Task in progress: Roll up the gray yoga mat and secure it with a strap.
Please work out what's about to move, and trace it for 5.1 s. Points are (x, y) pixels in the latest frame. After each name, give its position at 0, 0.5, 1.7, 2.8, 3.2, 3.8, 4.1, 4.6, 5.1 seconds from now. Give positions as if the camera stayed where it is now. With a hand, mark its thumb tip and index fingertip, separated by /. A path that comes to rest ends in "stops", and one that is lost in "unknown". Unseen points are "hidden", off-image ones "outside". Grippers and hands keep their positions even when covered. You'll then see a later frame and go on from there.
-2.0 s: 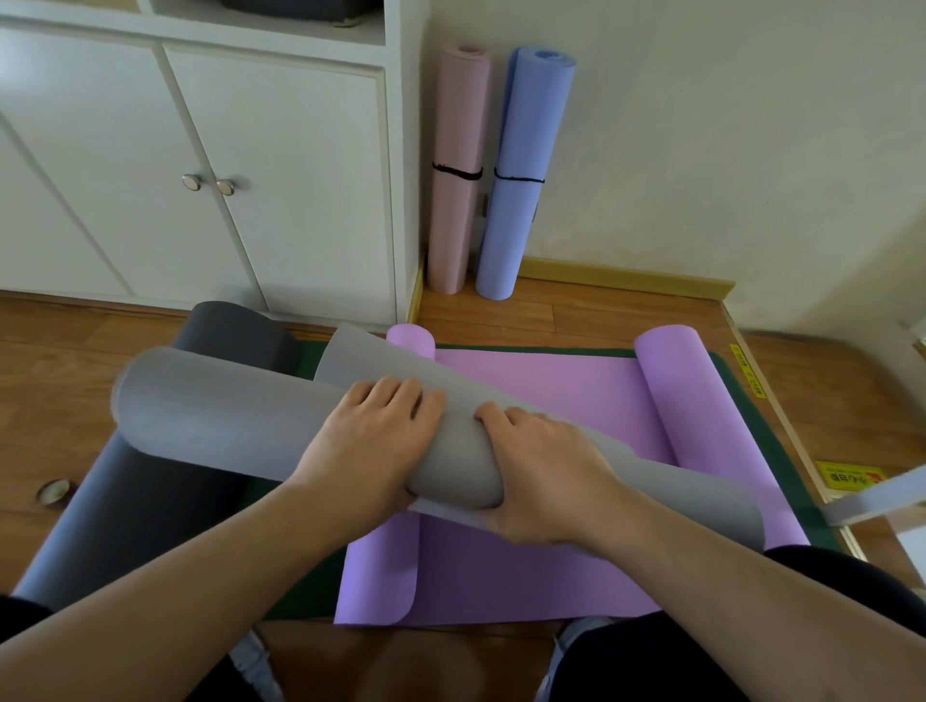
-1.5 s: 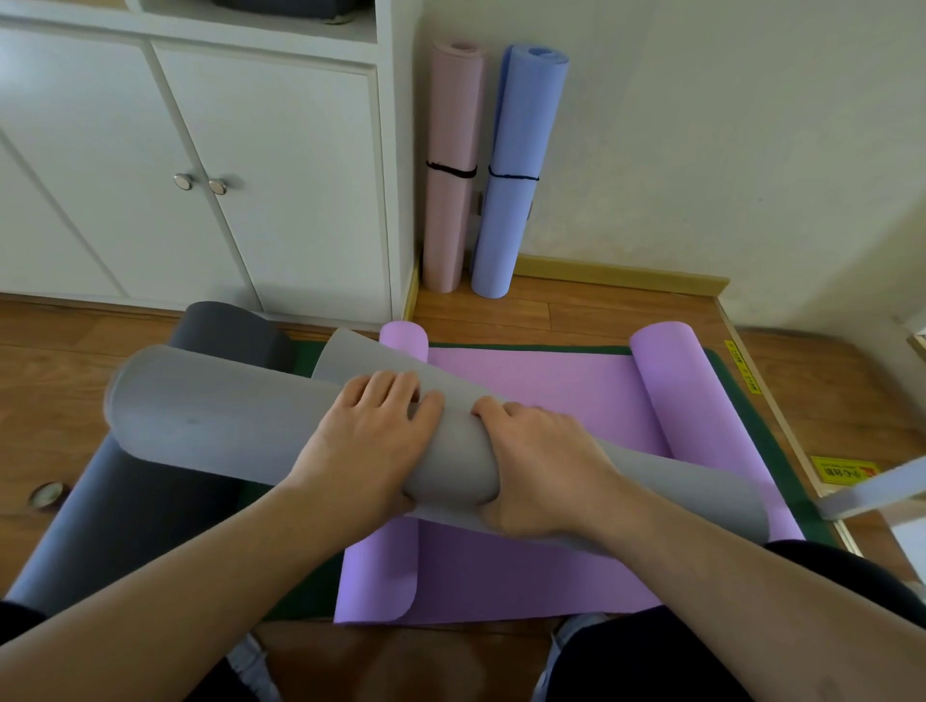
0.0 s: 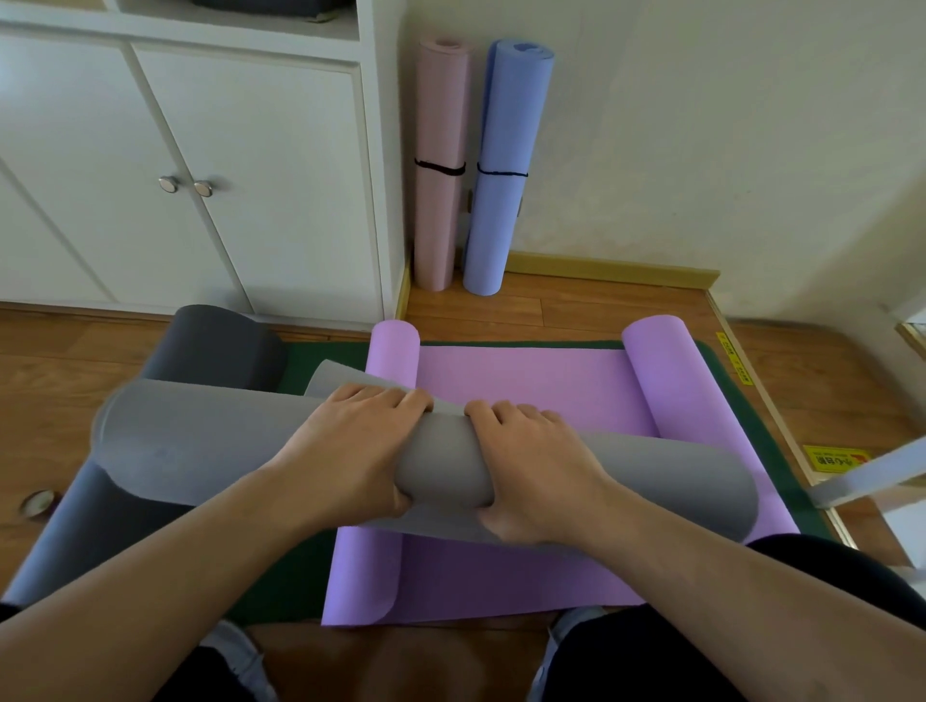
light gray yoga mat: (437, 460) (437, 470) (442, 469) (439, 472) (447, 478) (443, 472) (431, 473) (430, 477) (437, 476)
left hand: (424, 493)/(434, 405) (432, 492)/(437, 407) (419, 492)/(425, 418) (421, 496)/(425, 413) (420, 518)/(422, 422) (420, 509)/(422, 412) (419, 495)/(416, 414) (412, 507)/(410, 424) (419, 509)/(423, 402)
right hand: (477, 507)/(473, 425) (475, 518)/(469, 426) (475, 511)/(471, 421) (486, 516)/(466, 400) (484, 499)/(468, 416) (486, 497)/(471, 414) (475, 509)/(463, 408) (474, 527)/(457, 406) (474, 513)/(456, 406)

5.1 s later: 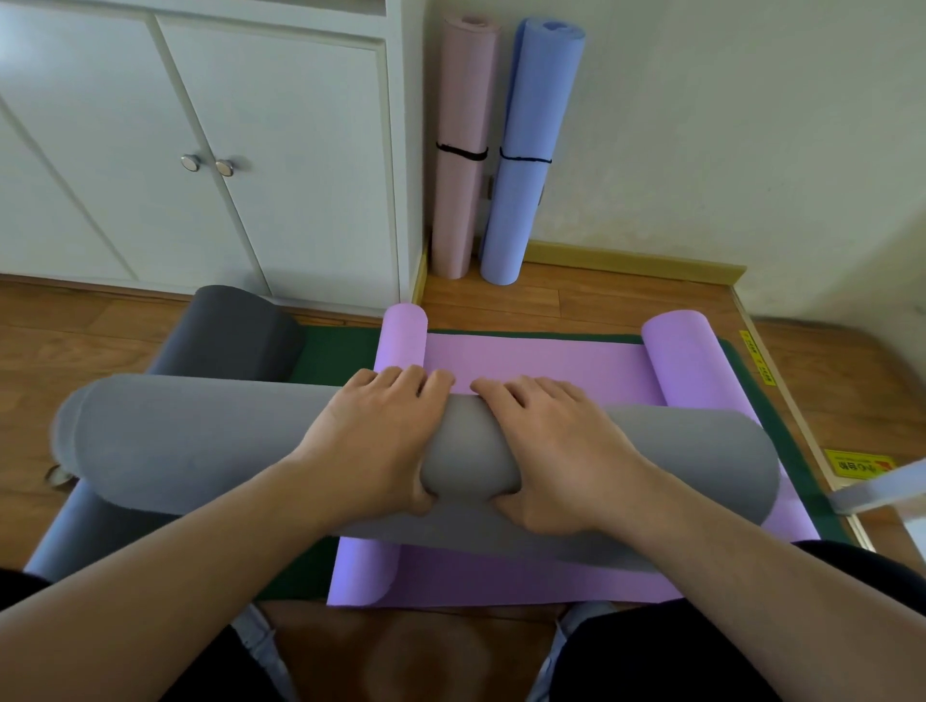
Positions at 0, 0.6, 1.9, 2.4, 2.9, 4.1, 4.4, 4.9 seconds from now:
left hand: (435, 497)/(442, 390) (432, 481)/(434, 363) (446, 496)/(441, 404) (442, 499)/(438, 404) (439, 494)/(435, 402) (440, 491)/(436, 400) (437, 522)/(444, 392) (447, 513)/(450, 408)
right hand: (490, 504)/(476, 394) (482, 502)/(466, 376) (486, 505)/(469, 388) (487, 515)/(469, 389) (490, 513)/(465, 379) (489, 509)/(471, 377) (491, 495)/(477, 398) (486, 505)/(470, 400)

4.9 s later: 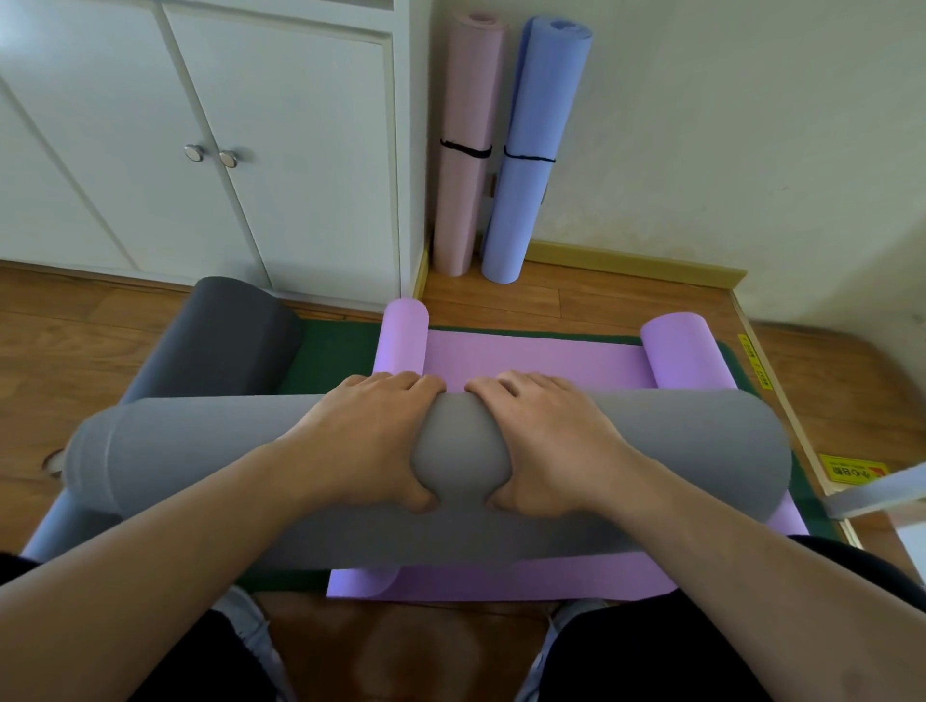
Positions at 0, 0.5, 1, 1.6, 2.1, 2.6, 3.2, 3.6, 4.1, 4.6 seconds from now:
left hand: (444, 506)/(449, 403) (445, 497)/(444, 396) (424, 490)/(431, 393) (439, 496)/(438, 400) (436, 499)/(435, 397) (437, 505)/(437, 388) (445, 496)/(434, 402) (439, 494)/(420, 411) (437, 498)/(445, 389) (443, 521)/(453, 387)
right hand: (483, 499)/(469, 396) (485, 502)/(460, 376) (477, 510)/(464, 376) (484, 502)/(466, 380) (483, 497)/(472, 393) (487, 485)/(464, 382) (488, 485)/(464, 379) (489, 508)/(463, 370) (473, 499)/(462, 374) (483, 502)/(468, 391)

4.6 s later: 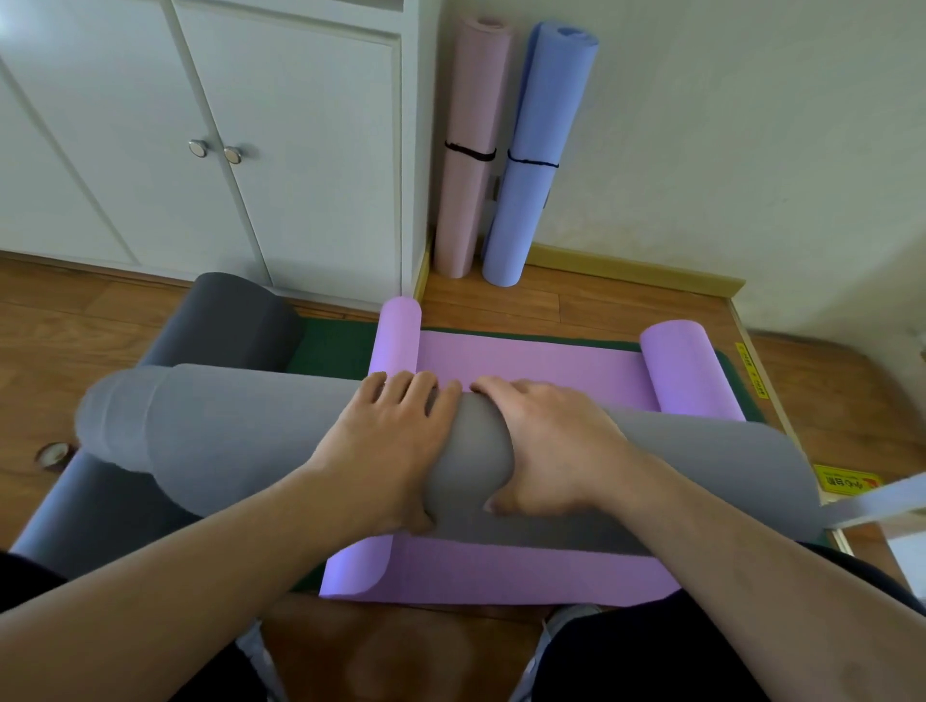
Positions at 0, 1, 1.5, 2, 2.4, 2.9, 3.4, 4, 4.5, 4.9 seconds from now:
light gray yoga mat: (463, 463) (487, 313) (466, 271) (505, 352) (522, 354) (566, 365) (580, 403) (592, 413) (611, 437) (605, 453)
left hand: (442, 522)/(455, 389) (481, 321)/(417, 295) (517, 271)/(424, 192) (545, 370)/(477, 250) (534, 389)/(479, 309) (481, 106)/(549, 36) (694, 168)/(645, 209) (706, 188)/(665, 223) (780, 222)/(724, 247) (776, 341)/(703, 280)
right hand: (482, 505)/(470, 393) (488, 375)/(535, 278) (486, 418)/(510, 333) (616, 319)/(601, 284) (496, 369)/(583, 275) (519, 366)/(605, 273) (563, 398)/(604, 316) (660, 333)/(642, 350) (694, 337)/(682, 353) (670, 335)/(678, 357)

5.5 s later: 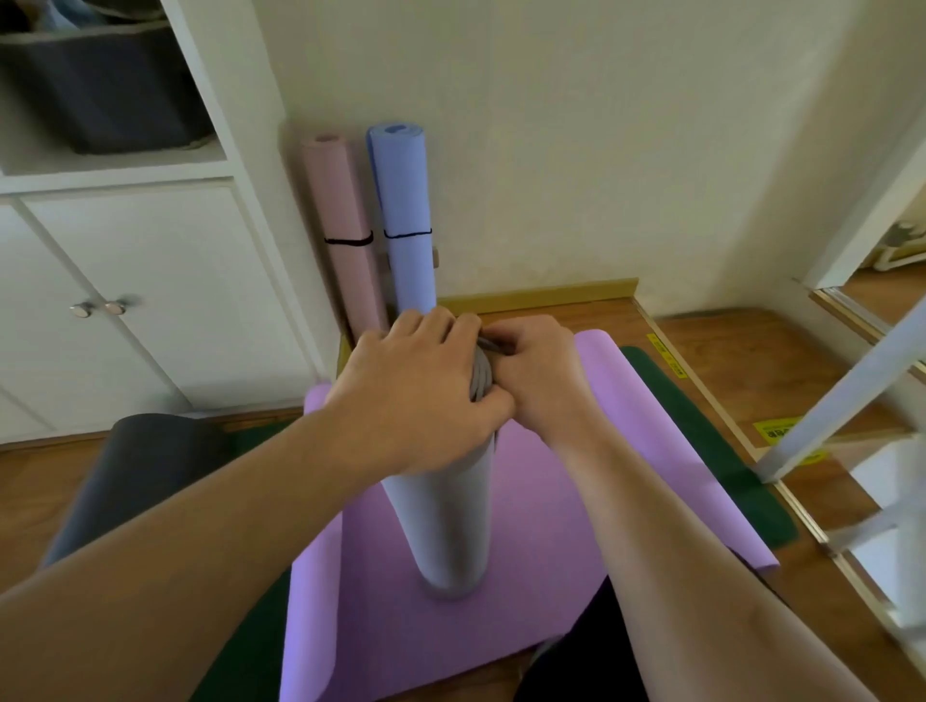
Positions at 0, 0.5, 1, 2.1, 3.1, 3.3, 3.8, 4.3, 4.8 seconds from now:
light gray yoga mat: (443, 504) (443, 498) (442, 497) (456, 494) (559, 499) (628, 531) (682, 569) (622, 518) (398, 489)
black elastic strap loop: hidden hidden hidden hidden (759, 618) (759, 618) (710, 623) (757, 608) (565, 370)
left hand: (507, 383)/(473, 349) (496, 328)/(467, 342) (480, 341)/(468, 340) (445, 297)/(458, 322) (699, 482)/(678, 393) (761, 548)/(729, 463) (770, 574)/(759, 527) (732, 511)/(720, 457) (441, 398)/(401, 314)
right hand: (483, 359)/(488, 377) (486, 348)/(488, 378) (492, 355)/(474, 370) (412, 455)/(473, 353) (685, 486)/(694, 429) (732, 545)/(735, 508) (704, 686)/(704, 637) (737, 582)/(731, 585) (520, 352)/(526, 313)

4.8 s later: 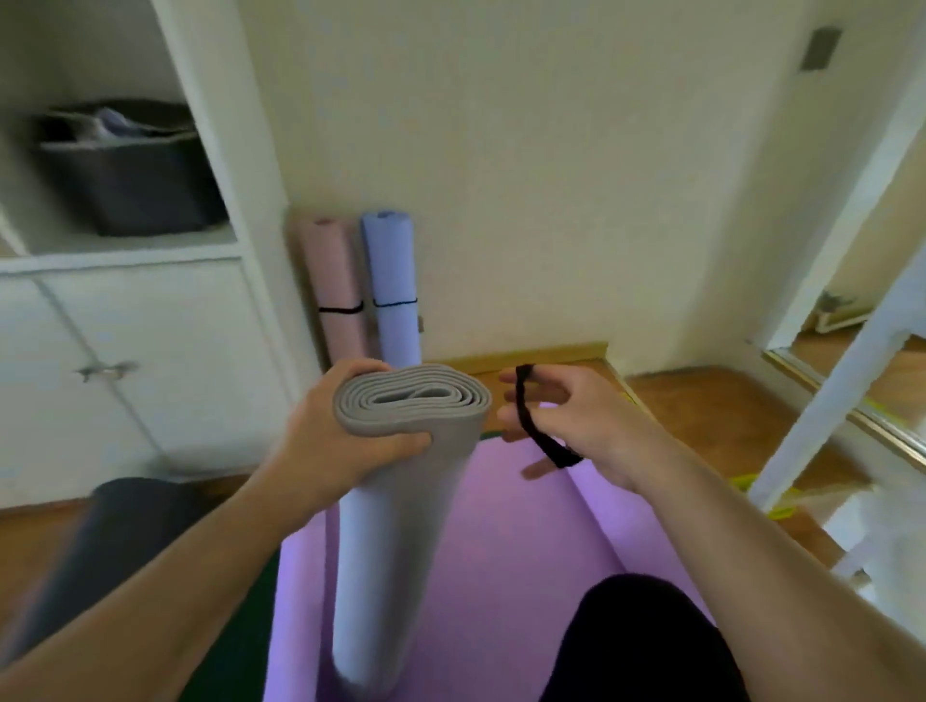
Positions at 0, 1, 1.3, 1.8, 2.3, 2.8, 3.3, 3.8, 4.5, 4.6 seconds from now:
light gray yoga mat: (394, 536) (292, 611) (297, 614) (298, 609) (306, 609) (335, 588) (356, 587) (364, 568) (373, 552) (372, 555)
black elastic strap loop: (532, 426) (300, 450) (289, 455) (269, 495) (281, 511) (330, 522) (353, 574) (354, 602) (367, 582) (366, 594)
left hand: (430, 452)/(396, 381) (329, 484)/(283, 437) (280, 450)/(266, 453) (199, 493)/(232, 446) (233, 471)/(249, 443) (258, 465)/(273, 452) (281, 543)/(289, 555) (300, 564)/(308, 583) (318, 577)/(317, 587) (314, 585)/(311, 594)
right hand: (496, 412)/(500, 378) (342, 520)/(316, 469) (327, 539)/(306, 461) (315, 547)/(313, 469) (318, 535)/(307, 480) (384, 402)/(366, 458) (421, 510)/(397, 533) (422, 523)/(413, 528) (426, 548)/(415, 564) (430, 559)/(414, 572)

